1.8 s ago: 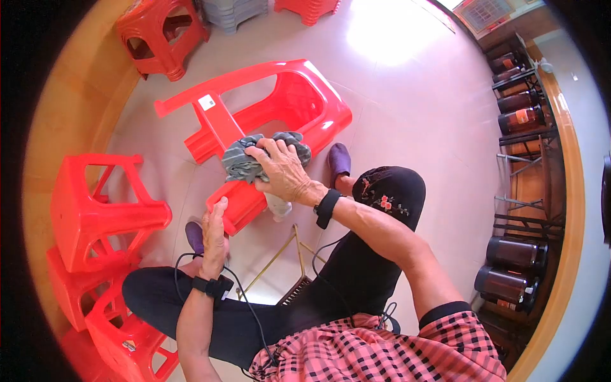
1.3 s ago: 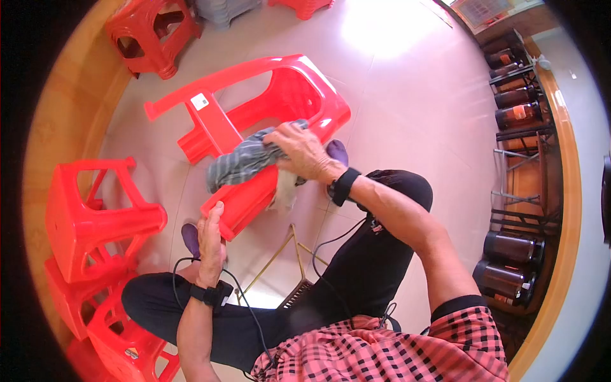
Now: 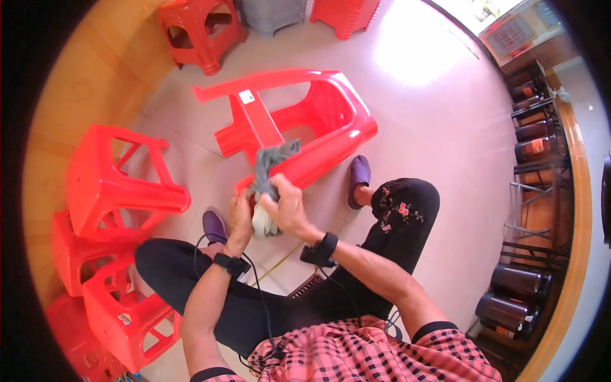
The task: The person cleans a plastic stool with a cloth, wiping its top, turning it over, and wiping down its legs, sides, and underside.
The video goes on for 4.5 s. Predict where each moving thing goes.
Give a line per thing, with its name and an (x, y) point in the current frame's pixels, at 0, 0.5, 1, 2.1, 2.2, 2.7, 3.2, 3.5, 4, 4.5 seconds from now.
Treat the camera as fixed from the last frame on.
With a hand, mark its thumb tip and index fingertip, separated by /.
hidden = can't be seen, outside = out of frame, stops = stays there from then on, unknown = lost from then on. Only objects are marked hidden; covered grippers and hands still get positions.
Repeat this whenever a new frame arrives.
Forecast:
gray striped and white cloth: (269, 186) (273, 206) (256, 107) (267, 157) (270, 166) (278, 199) (256, 122) (256, 191) (359, 120) (349, 129)
left hand: (248, 184)/(256, 182) (250, 181)/(243, 172) (254, 184)/(255, 180) (252, 181)/(253, 176) (250, 180)/(253, 176) (240, 176)/(254, 174) (236, 177)/(255, 176) (246, 177)/(257, 170) (252, 176)/(254, 174) (249, 177)/(250, 176)
right hand: (265, 192)/(271, 185) (273, 182)/(272, 181) (240, 66)/(248, 56) (282, 188)/(287, 172) (285, 198)/(292, 183) (289, 214)/(281, 195) (264, 143)/(269, 124) (259, 207)/(264, 187) (370, 98)/(380, 93) (339, 124)/(351, 125)

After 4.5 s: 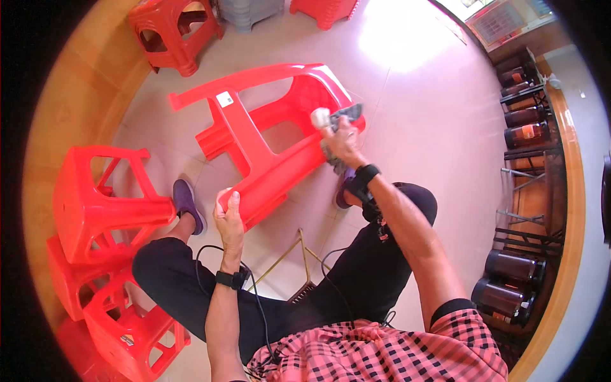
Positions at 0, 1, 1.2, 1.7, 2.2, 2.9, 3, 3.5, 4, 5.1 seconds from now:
red plastic stool: (267, 134) (296, 142) (294, 139) (288, 138) (293, 141) (290, 131) (288, 129) (268, 134) (254, 132) (288, 138)
gray striped and white cloth: (334, 129) (348, 113) (360, 106) (354, 118) (334, 168) (369, 109) (361, 125) (270, 93) (233, 86) (247, 154)
left hand: (232, 190)/(233, 188) (262, 167)/(244, 147) (264, 168)/(242, 150) (265, 167)/(236, 149) (265, 165)/(236, 147) (258, 165)/(235, 149) (257, 165)/(235, 150) (258, 168)/(236, 152) (258, 165)/(235, 149) (245, 173)/(234, 157)
right hand: (323, 124)/(336, 124) (361, 91)/(364, 88) (360, 90)/(363, 80) (358, 120)/(360, 111) (314, 173)/(328, 166) (370, 95)/(369, 95) (357, 100)/(361, 102) (251, 73)/(266, 80) (204, 73)/(214, 68) (256, 182)/(262, 168)

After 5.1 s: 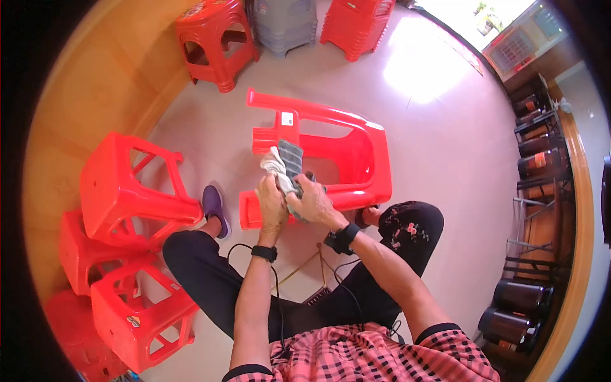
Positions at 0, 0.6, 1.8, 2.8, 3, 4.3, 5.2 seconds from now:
red plastic stool: (320, 158) (319, 160) (322, 166) (327, 154) (333, 156) (307, 170) (302, 172)
gray striped and white cloth: (284, 167) (293, 190) (355, 183) (350, 174) (342, 159) (313, 182) (295, 172)
left hand: (280, 183)/(273, 168) (233, 187)/(243, 190) (242, 182)/(249, 183) (259, 127)/(265, 126) (280, 138)/(284, 135) (294, 233)/(289, 224) (277, 217)/(288, 224)
right hand: (290, 191)/(295, 181) (299, 186)/(302, 170) (350, 179)/(359, 179) (366, 156)/(366, 153) (340, 163)/(347, 148) (309, 167)/(304, 167) (295, 188)/(292, 176)

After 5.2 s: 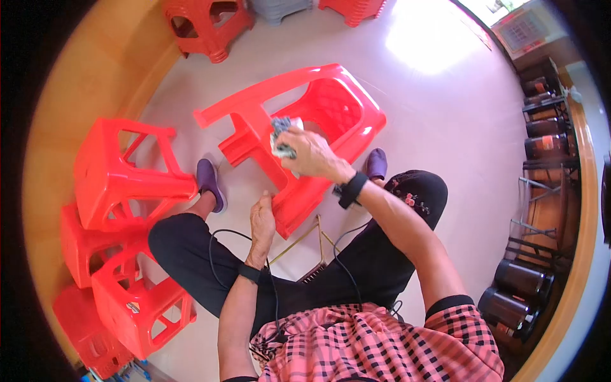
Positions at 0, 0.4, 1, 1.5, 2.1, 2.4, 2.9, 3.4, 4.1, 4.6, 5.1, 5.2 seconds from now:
red plastic stool: (294, 138) (304, 132) (301, 133) (295, 137) (308, 138) (316, 129) (332, 121) (319, 111) (307, 115) (308, 112) (299, 115) (299, 109)
gray striped and white cloth: (284, 138) (305, 203) (371, 125) (345, 143) (295, 205) (303, 197) (303, 151) (335, 105) (323, 100) (290, 125) (327, 143) (314, 138)
left hand: (266, 189)/(279, 195) (249, 185)/(272, 188) (267, 191)/(276, 189) (262, 190)/(275, 190) (249, 192)/(274, 187) (277, 206)/(286, 203) (249, 133)/(271, 125) (253, 138)/(258, 130) (241, 134)/(256, 124) (228, 126)/(236, 119) (204, 113)/(216, 106) (213, 116)/(224, 110)
right hand: (285, 156)/(281, 143) (281, 236)/(281, 219) (370, 115)/(373, 110) (335, 142)/(343, 137) (294, 213)/(291, 196) (303, 193)/(303, 182) (299, 178)/(306, 158) (336, 77)/(348, 69) (320, 96)/(323, 88) (316, 137)/(325, 122) (321, 142)/(327, 134) (304, 133)/(312, 121)

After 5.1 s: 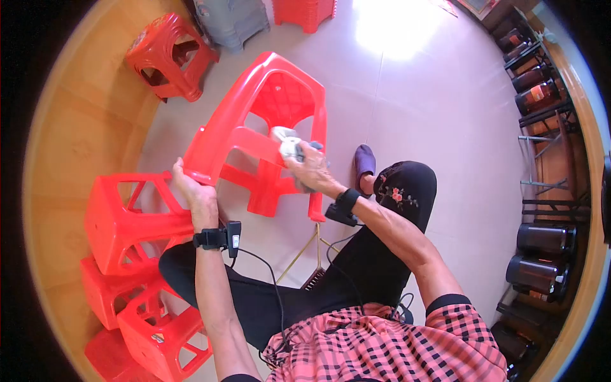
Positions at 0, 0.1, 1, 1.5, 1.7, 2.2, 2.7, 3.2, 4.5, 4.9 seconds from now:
red plastic stool: (263, 134) (260, 129) (263, 137) (260, 137) (257, 148) (250, 145) (268, 142) (279, 153) (268, 155) (265, 152)
gray striped and white cloth: (293, 153) (278, 152) (305, 172) (304, 172) (296, 173) (305, 175) (328, 170) (332, 215) (269, 213) (207, 155)
left hand: (178, 154)/(189, 145) (185, 156)/(194, 147) (201, 159)/(211, 149) (189, 155)/(211, 139) (184, 181)/(199, 178) (179, 200)/(163, 205) (176, 159)/(169, 158) (179, 135)/(179, 129) (184, 125)/(183, 129) (167, 123)/(180, 128)
right hand: (286, 153)/(293, 144) (266, 150)/(273, 136) (286, 169)/(303, 141) (289, 163)/(298, 133) (281, 156)/(292, 129) (302, 139)/(306, 128) (329, 140)/(328, 140) (347, 199)/(322, 191) (261, 219)/(265, 216) (199, 147)/(199, 144)

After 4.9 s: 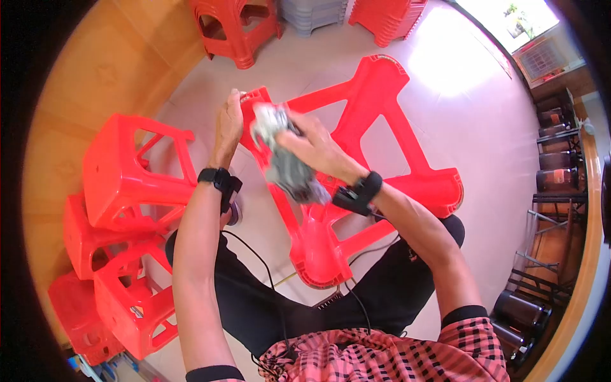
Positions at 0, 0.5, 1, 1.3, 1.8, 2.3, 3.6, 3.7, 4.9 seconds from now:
red plastic stool: (339, 167) (339, 163) (328, 161) (330, 156) (338, 161) (349, 162) (342, 161) (340, 164) (329, 172)
gray striped and white cloth: (284, 153) (294, 158) (328, 106) (292, 124) (321, 122) (301, 138) (353, 113) (358, 96) (388, 155)
left hand: (234, 86)/(244, 98) (253, 90)/(252, 96) (257, 96)/(251, 104) (256, 96)/(250, 104) (256, 97)/(250, 106) (256, 100)/(251, 103) (249, 106)/(251, 103) stops
right hand: (280, 140)/(276, 133) (298, 130)/(299, 132) (332, 87)/(340, 90) (280, 119)/(290, 120) (334, 89)/(330, 95) (306, 105)/(309, 105) (357, 95)/(357, 89) (374, 92)/(375, 85) (394, 144)/(397, 139)

